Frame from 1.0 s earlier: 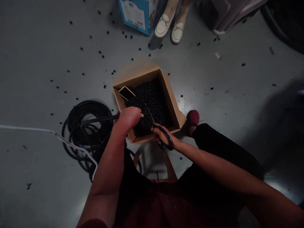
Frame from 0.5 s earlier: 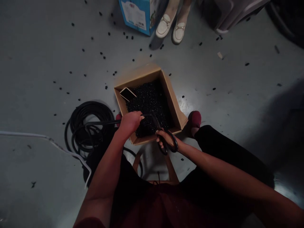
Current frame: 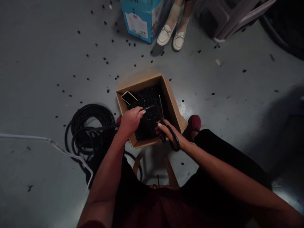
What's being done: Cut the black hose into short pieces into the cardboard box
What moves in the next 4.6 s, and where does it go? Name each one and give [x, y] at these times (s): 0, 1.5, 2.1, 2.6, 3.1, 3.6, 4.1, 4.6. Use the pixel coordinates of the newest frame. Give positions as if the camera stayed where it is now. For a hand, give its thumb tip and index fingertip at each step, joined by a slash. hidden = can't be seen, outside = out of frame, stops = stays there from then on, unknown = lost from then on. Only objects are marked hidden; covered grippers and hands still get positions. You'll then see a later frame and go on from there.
black-handled scissors: [164, 124] [163, 125] [162, 125] [163, 125] [161, 128] stops
left hand: [142, 111]/[144, 112] [147, 114]/[148, 116] [147, 114]/[148, 118] [148, 115]/[148, 118] [148, 118]/[146, 122] [147, 119]/[146, 121] [144, 115]/[145, 115] [147, 116]/[148, 116]
right hand: [157, 124]/[157, 125] [155, 127]/[155, 127] [156, 126]/[155, 127] [156, 126]/[157, 128] [158, 133]/[158, 132] [157, 131]/[158, 133] [155, 129]/[156, 129] [154, 130]/[154, 131]

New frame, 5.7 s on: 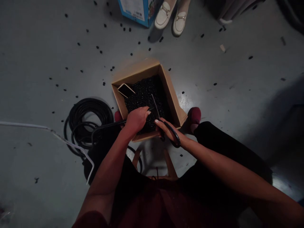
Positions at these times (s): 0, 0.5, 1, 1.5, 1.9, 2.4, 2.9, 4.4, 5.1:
black-handled scissors: [160, 120] [159, 123] [158, 127] [158, 131] [163, 132] [211, 167] [245, 219] [204, 216] [197, 207]
coiled black hose: [90, 129] [90, 129] [90, 129] [90, 133] [87, 139] [76, 164] [67, 191] [60, 197] [64, 190]
left hand: [148, 112]/[149, 112] [148, 115]/[147, 116] [147, 117]/[146, 119] [145, 122]/[144, 123] [142, 122]/[141, 121] [115, 136]/[113, 132] [110, 156]/[108, 144] [99, 159]/[99, 146] [102, 158]/[101, 146]
right hand: [154, 121]/[157, 126] [152, 124]/[156, 128] [152, 128]/[157, 132] [152, 133]/[157, 136] [158, 132]/[160, 138] [206, 172]/[199, 164] outside/[223, 199] [198, 224]/[191, 201] [197, 221]/[185, 194]

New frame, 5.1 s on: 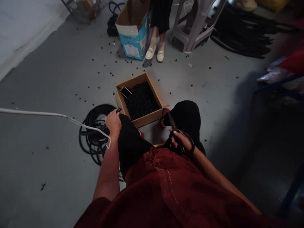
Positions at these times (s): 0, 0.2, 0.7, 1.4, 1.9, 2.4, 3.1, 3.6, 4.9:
black-handled scissors: [175, 130] [171, 131] [167, 130] [182, 118] [188, 97] [200, 107] [199, 108] [175, 122] [156, 127]
coiled black hose: [96, 130] [97, 130] [103, 131] [99, 127] [103, 116] [100, 132] [97, 130] [86, 138] [93, 131]
left hand: [118, 113]/[117, 110] [118, 115]/[116, 112] [132, 114]/[131, 111] [155, 120]/[155, 115] [163, 112]/[162, 106] [167, 121]/[167, 112] [167, 118]/[167, 114] [165, 112]/[174, 104] [141, 115]/[143, 111]
right hand: [174, 132]/[170, 130] [170, 132]/[165, 130] [168, 132]/[161, 132] [177, 122]/[174, 118] [180, 103]/[182, 101] [191, 111]/[192, 107] [190, 113]/[193, 109] [162, 129]/[161, 123] [153, 129]/[151, 126]

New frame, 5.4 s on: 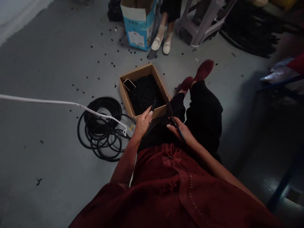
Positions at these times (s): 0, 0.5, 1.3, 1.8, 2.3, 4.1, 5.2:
black-handled scissors: [174, 122] [164, 119] [157, 115] [153, 113] [149, 111] [154, 107] [156, 104]
coiled black hose: [103, 125] [108, 121] [107, 121] [106, 121] [107, 120] stops
left hand: [151, 112]/[152, 106] [151, 114]/[152, 109] [146, 111]/[147, 107] [140, 105]/[142, 104] [143, 104]/[146, 105] [146, 103]/[148, 105] [152, 102]/[151, 105]
right hand: [167, 125]/[167, 119] [160, 125]/[160, 118] [153, 119]/[152, 114] unknown

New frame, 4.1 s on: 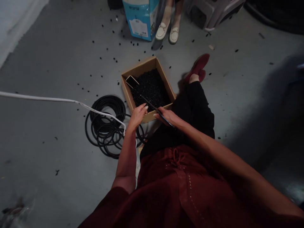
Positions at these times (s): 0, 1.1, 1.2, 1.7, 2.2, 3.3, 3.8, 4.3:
black-handled scissors: [157, 110] [160, 105] [160, 105] [161, 107] [166, 104] [170, 121] [170, 120] [167, 115]
left hand: [148, 106]/[150, 108] [155, 103]/[153, 107] [155, 103]/[154, 107] [156, 106]/[155, 109] [153, 105]/[151, 104] [155, 116]/[156, 112] [157, 118]/[160, 114] [155, 113]/[157, 110]
right hand: [154, 115]/[157, 115] [158, 108]/[163, 107] [159, 108]/[163, 107] [163, 107]/[164, 108] [162, 107]/[167, 106] [169, 130]/[171, 122] [166, 129]/[170, 120] [169, 120]/[168, 116]

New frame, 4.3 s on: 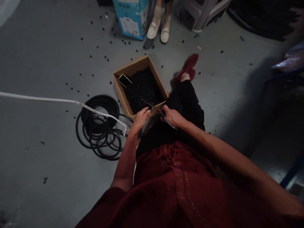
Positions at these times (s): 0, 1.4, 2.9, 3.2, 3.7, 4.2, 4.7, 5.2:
black-handled scissors: [161, 113] [163, 102] [169, 118] [160, 116] [148, 110] [151, 110] [153, 112] [157, 113]
coiled black hose: [99, 125] [97, 125] [101, 129] [102, 129] [106, 128] stops
left hand: [149, 111]/[151, 108] [148, 106]/[146, 104] [158, 117]/[157, 113] [165, 117]/[163, 114] [156, 114]/[155, 111] [159, 115]/[158, 113] [160, 116]/[159, 113] [165, 117]/[162, 113]
right hand: [162, 117]/[162, 113] [162, 106]/[165, 104] [168, 125]/[172, 116] [162, 126]/[167, 119] [206, 110]/[173, 113] [198, 113]/[168, 115] [173, 126]/[173, 129] [164, 128]/[165, 119]

